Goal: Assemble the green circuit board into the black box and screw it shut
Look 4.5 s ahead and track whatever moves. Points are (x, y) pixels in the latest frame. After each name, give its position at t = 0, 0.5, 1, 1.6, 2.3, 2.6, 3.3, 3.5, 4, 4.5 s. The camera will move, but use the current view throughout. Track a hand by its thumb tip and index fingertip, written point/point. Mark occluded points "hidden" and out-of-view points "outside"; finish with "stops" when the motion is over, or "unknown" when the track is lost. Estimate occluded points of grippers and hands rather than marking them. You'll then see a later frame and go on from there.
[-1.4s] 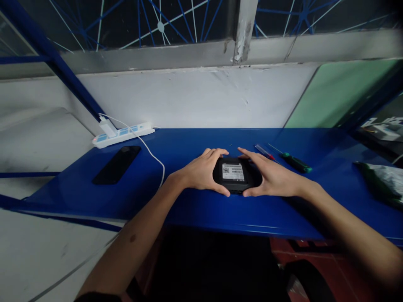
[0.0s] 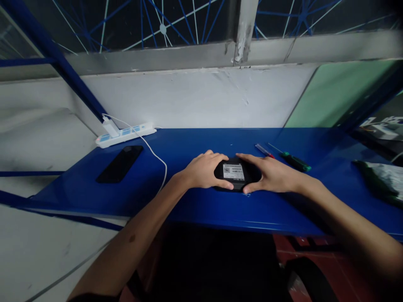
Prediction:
screwdriver with clear and red handle: (267, 153) (267, 153) (265, 146) (263, 139) (251, 145) (252, 145) (261, 146) stops
left hand: (235, 189)/(229, 161) (234, 189)/(228, 160) (233, 193)/(230, 167) (234, 200)/(230, 169) (235, 202)/(229, 168) (234, 201)/(229, 168) stops
right hand: (244, 191)/(237, 154) (243, 189)/(236, 155) (257, 149)/(253, 146) (262, 138)/(272, 133) (248, 148)/(260, 144) (249, 147)/(261, 143) (270, 132)/(272, 126) stops

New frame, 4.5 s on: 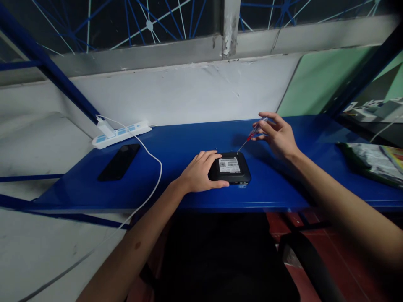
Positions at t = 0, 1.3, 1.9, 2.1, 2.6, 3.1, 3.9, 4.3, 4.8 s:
screwdriver with clear and red handle: (251, 136) (251, 135) (246, 138) (246, 138) (251, 139) (250, 147) (249, 145) (236, 140) (233, 142)
right hand: (258, 123)/(259, 116) (258, 123)/(259, 115) (251, 129)/(253, 122) (251, 129)/(253, 122) (256, 126)/(256, 121) (250, 131)/(249, 128) (251, 130)/(250, 126) (245, 133)/(252, 131) (241, 137)/(248, 134)

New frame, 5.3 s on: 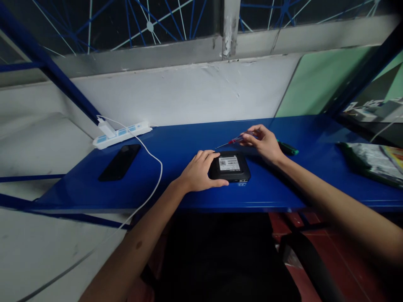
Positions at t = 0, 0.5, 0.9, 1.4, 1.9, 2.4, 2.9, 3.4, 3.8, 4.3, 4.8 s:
screwdriver with clear and red handle: (234, 141) (236, 139) (239, 142) (236, 147) (235, 149) (247, 139) stops
right hand: (243, 135)/(250, 132) (244, 134)/(250, 131) (250, 129)/(251, 126) (244, 137)/(244, 132) (241, 140)/(241, 135) (252, 126)/(253, 122) (255, 125)/(256, 117) (259, 121)/(257, 116) (257, 123)/(257, 119) (255, 126)/(256, 117) (253, 127)/(255, 115)

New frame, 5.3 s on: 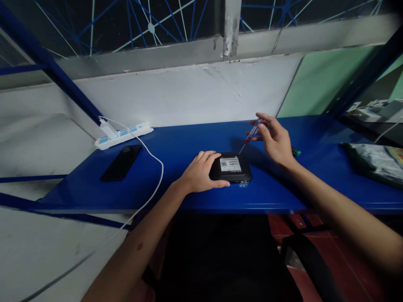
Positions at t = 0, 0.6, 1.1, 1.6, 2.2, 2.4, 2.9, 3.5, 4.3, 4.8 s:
left hand: (229, 186)/(222, 155) (230, 186)/(221, 155) (230, 186)/(222, 155) (229, 186)/(222, 155) (229, 180)/(220, 152) (228, 177)/(218, 150) stops
right hand: (259, 125)/(256, 114) (258, 125)/(257, 118) (257, 126)/(256, 117) (254, 128)/(255, 116) (256, 128)/(260, 114) (252, 132)/(253, 119) (248, 136)/(250, 123) (255, 129)/(251, 124) (253, 129)/(251, 119) (259, 127)/(249, 121)

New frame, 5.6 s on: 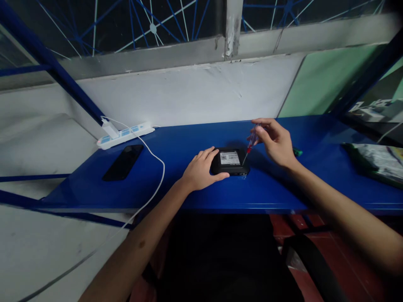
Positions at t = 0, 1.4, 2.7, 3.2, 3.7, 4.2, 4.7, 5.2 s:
screwdriver with clear and red handle: (251, 143) (250, 144) (232, 145) stops
right hand: (256, 129)/(252, 123) (252, 135)/(250, 121) (234, 138)/(235, 122) (239, 134)/(233, 123) (238, 133)/(233, 123) (239, 133)/(233, 121) (235, 135)/(231, 123) (236, 135)/(233, 118)

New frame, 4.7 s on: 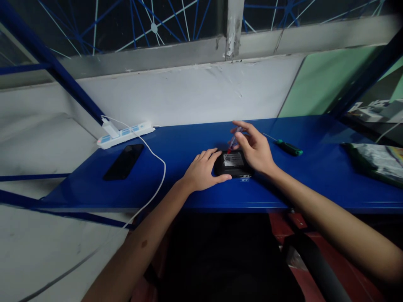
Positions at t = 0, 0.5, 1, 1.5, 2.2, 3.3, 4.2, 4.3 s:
screwdriver with clear and red handle: (231, 145) (231, 145) (231, 145) (231, 145) (236, 141) (253, 133) stops
right hand: (236, 134)/(232, 123) (237, 134)/(234, 118) (237, 133)/(233, 119) (238, 134)/(234, 118) (237, 132)/(243, 115) (252, 125)/(260, 113) (259, 121)/(259, 114) (258, 120)/(260, 115)

